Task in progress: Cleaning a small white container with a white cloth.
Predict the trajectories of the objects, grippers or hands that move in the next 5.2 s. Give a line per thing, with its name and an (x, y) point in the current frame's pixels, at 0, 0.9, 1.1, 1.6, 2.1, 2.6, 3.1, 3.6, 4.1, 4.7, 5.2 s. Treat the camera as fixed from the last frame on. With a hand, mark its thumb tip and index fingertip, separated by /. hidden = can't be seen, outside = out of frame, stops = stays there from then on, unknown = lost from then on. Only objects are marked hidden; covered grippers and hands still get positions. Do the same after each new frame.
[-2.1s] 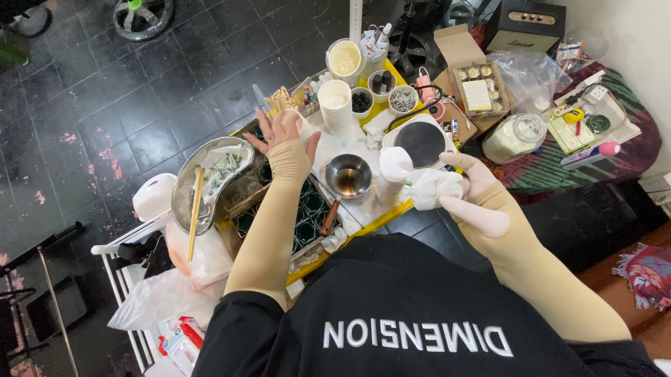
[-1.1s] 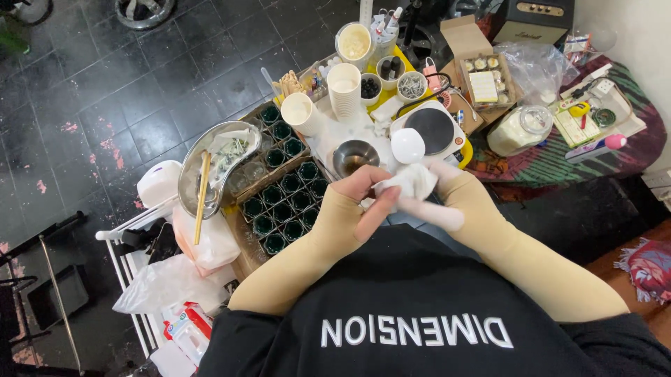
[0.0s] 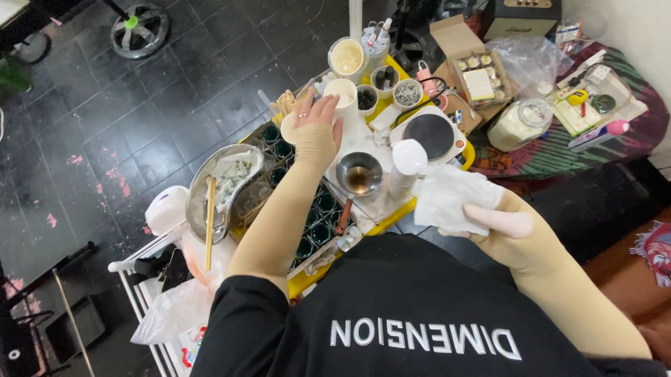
white cloth: (453, 200) (458, 177) hidden hidden hidden (477, 148) (414, 193) (400, 205) (378, 198) (354, 189) (378, 218)
white paper cup: (340, 92) (348, 86) (382, 110) (413, 108) (400, 113) (386, 148) (397, 188) (374, 205) (362, 188) (360, 194) (363, 186)
white-capped spray bottle: (408, 163) (408, 163) (421, 156) (425, 159) (423, 158) (412, 160) stops
left hand: (338, 118)/(337, 97) (361, 113)/(346, 102) (375, 129)/(372, 97) (403, 131)/(416, 121) (390, 131)/(400, 112) (392, 172)/(345, 117) (401, 203)/(392, 157) (372, 221)/(351, 180) (332, 177)/(354, 163) (322, 171)/(349, 164) (331, 194)/(347, 160)
right hand: (467, 210)/(440, 177) (439, 191)/(440, 133) (414, 191)/(409, 127) (411, 183)/(411, 144) (412, 191)/(410, 138) (494, 162)/(483, 119) (424, 196)/(408, 175) (402, 216)/(383, 157) (384, 230)/(356, 224) (383, 222)/(357, 222) (390, 218)/(370, 182)

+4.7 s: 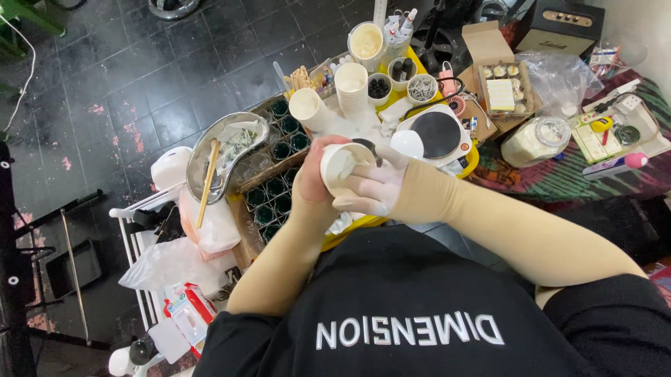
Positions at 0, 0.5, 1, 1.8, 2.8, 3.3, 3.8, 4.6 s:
white cloth: (342, 164) (362, 196) (371, 192) (389, 186) (417, 166) (407, 195) (460, 208) (465, 177)
white paper cup: (345, 168) (347, 161) (370, 170) (374, 186) (401, 186) (324, 121) (305, 101) (304, 111)
left hand: (313, 141)/(342, 140) (318, 165)/(342, 136) (356, 205)/(349, 157) (369, 196)/(377, 150) (388, 210)/(395, 198) (317, 154)/(322, 152) (313, 117)/(313, 108) (346, 101)/(361, 85)
right hand: (367, 202)/(340, 197) (374, 199)/(359, 159) (386, 194)/(374, 175) (386, 206)/(377, 149) (418, 181)/(397, 151) (422, 198)/(392, 179) (482, 200)/(465, 185) (490, 167)/(466, 158)

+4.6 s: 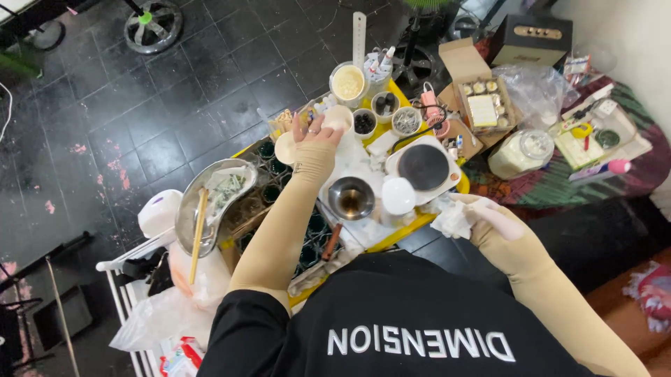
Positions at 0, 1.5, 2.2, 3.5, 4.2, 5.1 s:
white cloth: (452, 217) hidden (431, 179) hidden hidden (331, 245)
white paper cup: (338, 118) (386, 147) (357, 209) (338, 213) (338, 210) (339, 232)
white-capped spray bottle: (397, 200) (407, 187) (381, 199) stops
left hand: (328, 142)/(341, 126) (389, 163)/(390, 149) (367, 233)/(334, 195) (301, 214)/(325, 191) (298, 190)/(331, 182) (321, 206)/(359, 219)
right hand: (475, 207)/(452, 198) (405, 210)/(397, 167) (444, 187)/(433, 148) (350, 272)/(320, 235) (348, 264)/(327, 239) (350, 269)/(316, 276)

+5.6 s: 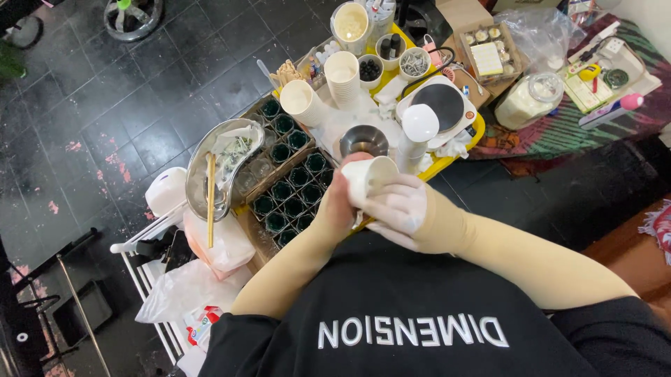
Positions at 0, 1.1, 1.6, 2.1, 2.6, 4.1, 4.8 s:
white cloth: hidden (429, 172) (453, 113) (402, 151) (404, 127) (508, 126) (498, 127)
white paper cup: (369, 180) (419, 211) (422, 188) (405, 181) (426, 160) (317, 101) (317, 101)
white paper cup: (341, 68) (341, 68) (341, 68) (341, 68) (341, 68) (341, 68) (376, 59)
left hand: (340, 180)/(372, 158) (415, 236)/(404, 172) (434, 227)/(419, 213) (409, 180)/(418, 154) (415, 189)/(435, 184) (365, 95)/(359, 71) (389, 86)/(380, 82)
right hand: (374, 231)/(357, 199) (444, 195)/(429, 137) (473, 130)/(475, 65) (428, 195)/(406, 177) (455, 138)/(413, 133) (527, 119)/(502, 104) (516, 121)/(497, 110)

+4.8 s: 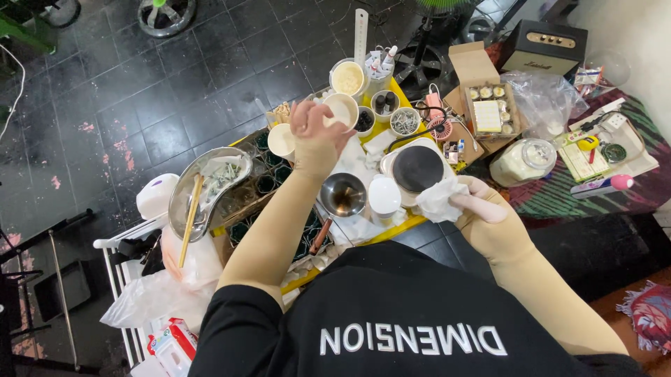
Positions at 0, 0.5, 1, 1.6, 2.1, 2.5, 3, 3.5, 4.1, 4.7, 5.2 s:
white cloth: (441, 199) (424, 174) (430, 229) (433, 219) (436, 212) (437, 206) (372, 207) (362, 223) (336, 251) hidden hidden
white paper cup: (339, 112) (344, 208) (341, 175) (372, 147) (371, 150) (339, 180) (346, 230) (325, 225) (310, 225) (334, 204) (336, 203)
left hand: (352, 136)/(343, 133) (369, 226)/(326, 174) (345, 186)/(337, 154) (365, 155)/(385, 141) (362, 154)/(378, 141) (353, 202)/(326, 146) (365, 259)/(354, 196) (353, 254)/(323, 199) (299, 232)/(300, 194) (332, 224)/(326, 182) (332, 222)/(327, 185)
right hand: (458, 196)/(442, 182) (443, 181)/(435, 157) (424, 223)/(412, 211) (369, 223)/(373, 179) (373, 222)/(378, 177) (439, 207)/(432, 170) (389, 229)/(364, 219) (364, 233)/(352, 172) (343, 261)/(319, 211) (361, 235)/(348, 213) (353, 239)/(335, 231)

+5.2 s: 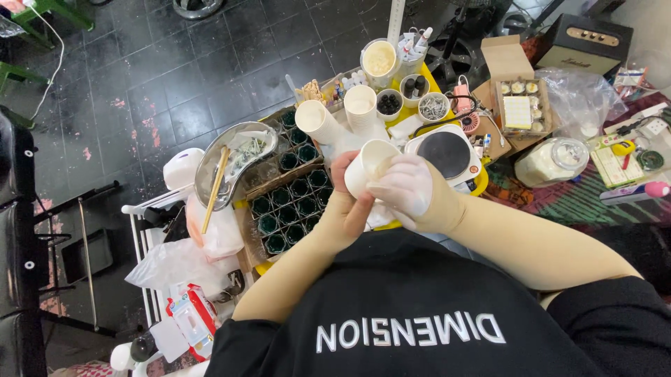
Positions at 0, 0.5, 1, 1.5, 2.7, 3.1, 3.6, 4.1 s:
white cloth: hidden hidden (419, 155) (395, 151) (468, 189) (479, 185) (461, 175) hidden
white paper cup: (370, 169) (367, 188) (393, 194) (383, 183) (310, 112) stops
white paper cup: (360, 101) (360, 101) (360, 101) (360, 101) (360, 101) (360, 101) (372, 85) (395, 116)
left hand: (363, 189)/(359, 153) (356, 185)/(377, 159) (386, 210)/(378, 206) (372, 201)/(380, 196) (319, 132)/(320, 121) (371, 123)/(376, 99) (381, 112)/(370, 110) (385, 132)/(398, 125)
right hand: (382, 208)/(367, 196) (384, 214)/(367, 210) (430, 150)/(427, 107) (393, 191)/(375, 156) (483, 182)/(458, 157) (485, 180)/(458, 164) (447, 190)/(447, 150) (401, 196)/(406, 147)

